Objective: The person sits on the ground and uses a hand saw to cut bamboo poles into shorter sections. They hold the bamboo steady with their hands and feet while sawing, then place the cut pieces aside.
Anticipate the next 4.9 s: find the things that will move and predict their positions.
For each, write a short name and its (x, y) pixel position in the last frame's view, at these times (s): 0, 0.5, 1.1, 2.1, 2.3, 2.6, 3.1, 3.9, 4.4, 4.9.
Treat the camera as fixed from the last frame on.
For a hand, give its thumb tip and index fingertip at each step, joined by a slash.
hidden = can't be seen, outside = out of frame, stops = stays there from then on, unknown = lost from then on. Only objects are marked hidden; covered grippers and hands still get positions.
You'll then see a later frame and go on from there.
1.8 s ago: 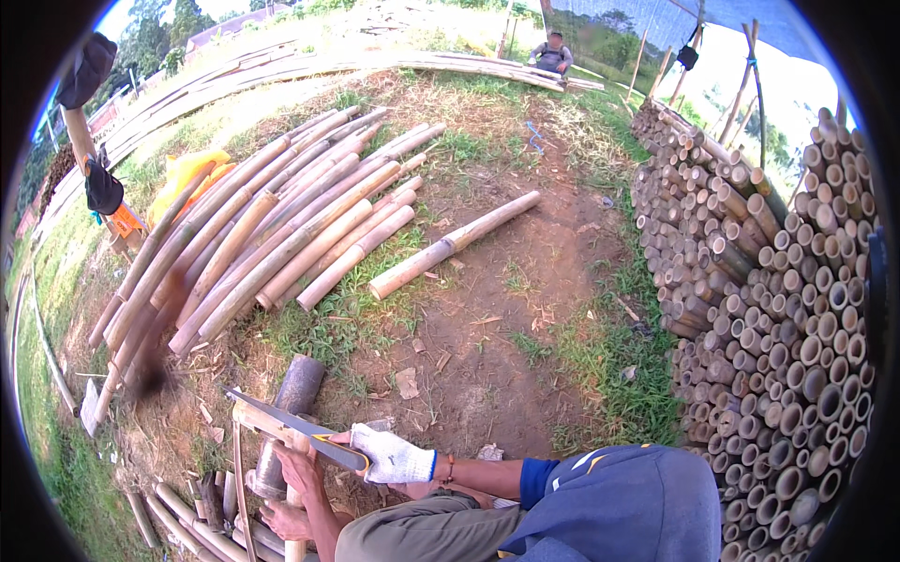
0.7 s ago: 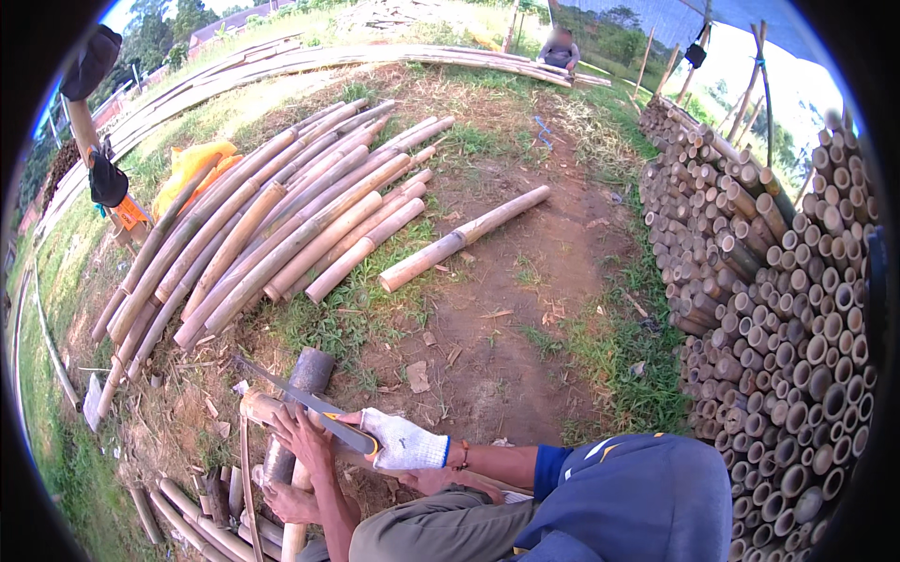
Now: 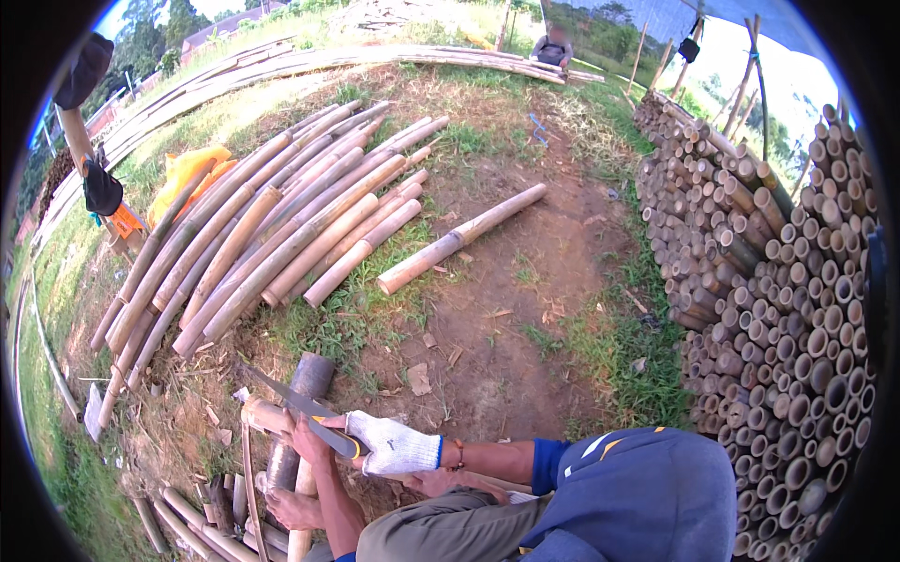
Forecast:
hand saw with yellow and black handle: (304, 406) (324, 418) (392, 445) (351, 428) (388, 442) (362, 427) (401, 446) (341, 419) (350, 421) (384, 437)
short pale bamboo pole: (305, 489) (303, 496) (302, 508) (308, 493) stops
left hand: (321, 420)/(308, 410) (326, 416)/(311, 412) (333, 416)/(312, 410) (337, 417)/(313, 409) (338, 420)/(320, 415) (339, 417)/(318, 411) (333, 423)/(315, 416) (336, 417)/(316, 411) (339, 415)/(318, 408) (334, 423)/(316, 417)
right hand: (351, 464)/(324, 418) (391, 475)/(352, 431) (474, 504)/(435, 460) (405, 455)/(372, 423) (454, 473)/(423, 440) (425, 456)/(394, 424) (480, 483)/(446, 453) (386, 451)/(359, 415) (402, 456)/(374, 420) (460, 473)/(428, 443)

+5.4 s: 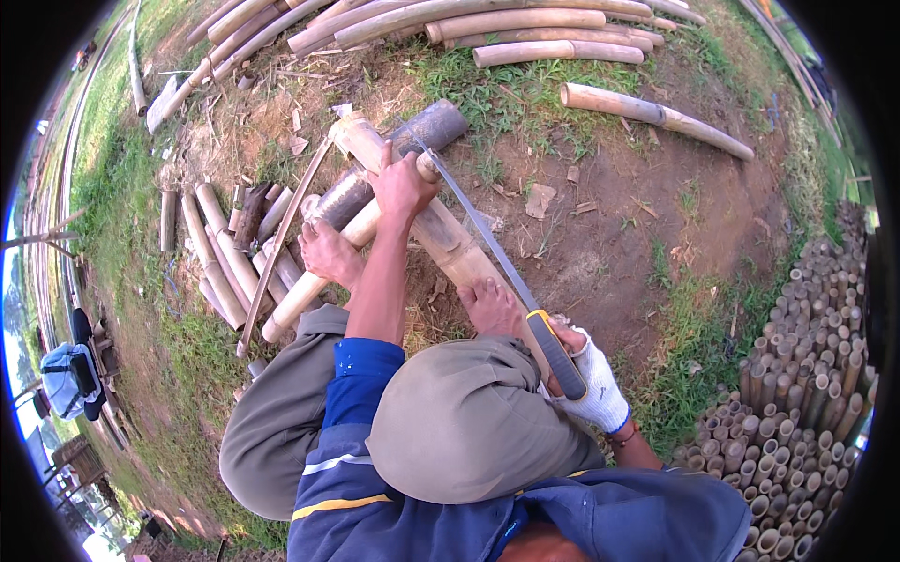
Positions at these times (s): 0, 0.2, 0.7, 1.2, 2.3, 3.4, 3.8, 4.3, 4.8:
hand saw with yellow and black handle: (503, 264) (447, 166) (477, 215) (500, 253) (509, 270) (509, 274) (441, 153) (463, 164) (552, 212)
right hand: (545, 370)/(550, 315) (491, 256)/(486, 202) (517, 315)/(520, 265) (534, 361)/(539, 307) (542, 375)/(549, 316) (536, 368)/(540, 311) (468, 244)/(472, 194) (490, 251)/(490, 208) (550, 313)/(562, 267)

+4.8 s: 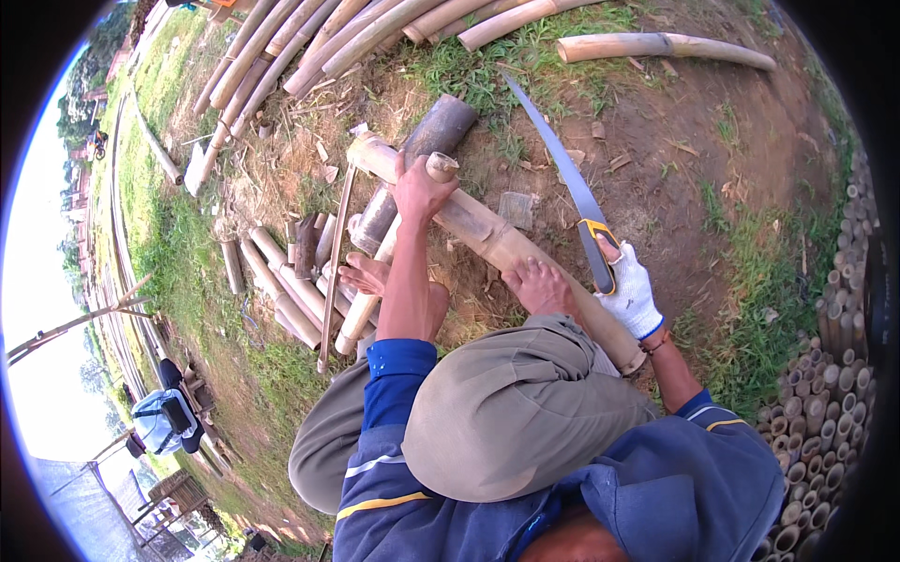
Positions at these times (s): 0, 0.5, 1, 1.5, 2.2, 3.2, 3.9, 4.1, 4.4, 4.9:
hand saw with yellow and black handle: (572, 178) (589, 184) (555, 202) stops
short pale bamboo pole: (385, 253) (359, 257) (221, 314) (367, 278) (385, 263) (389, 270) (401, 246) (404, 241) (403, 249) (397, 248)
thin split bamboo strip: (335, 264) (335, 264) (335, 264) (335, 264) (332, 286) (343, 269) (384, 251) (389, 240) (390, 247) (387, 237)
left hand: (458, 179)/(432, 162) (409, 206)/(395, 178) (100, 364)/(107, 330) (301, 367)/(312, 354) (354, 259)/(340, 250) (359, 259)/(334, 254) (419, 240)/(398, 212) (429, 237)/(402, 205) (432, 227)/(409, 198) (427, 230)/(406, 198)
right hand: (599, 282)/(597, 232) (587, 261)/(579, 230) (407, 275)/(368, 231) (441, 189)/(418, 169) (456, 188)/(425, 167) (459, 191)/(422, 167) (465, 168)/(459, 118) (475, 168)/(471, 133) (497, 190)/(496, 148) (621, 299)/(628, 267)

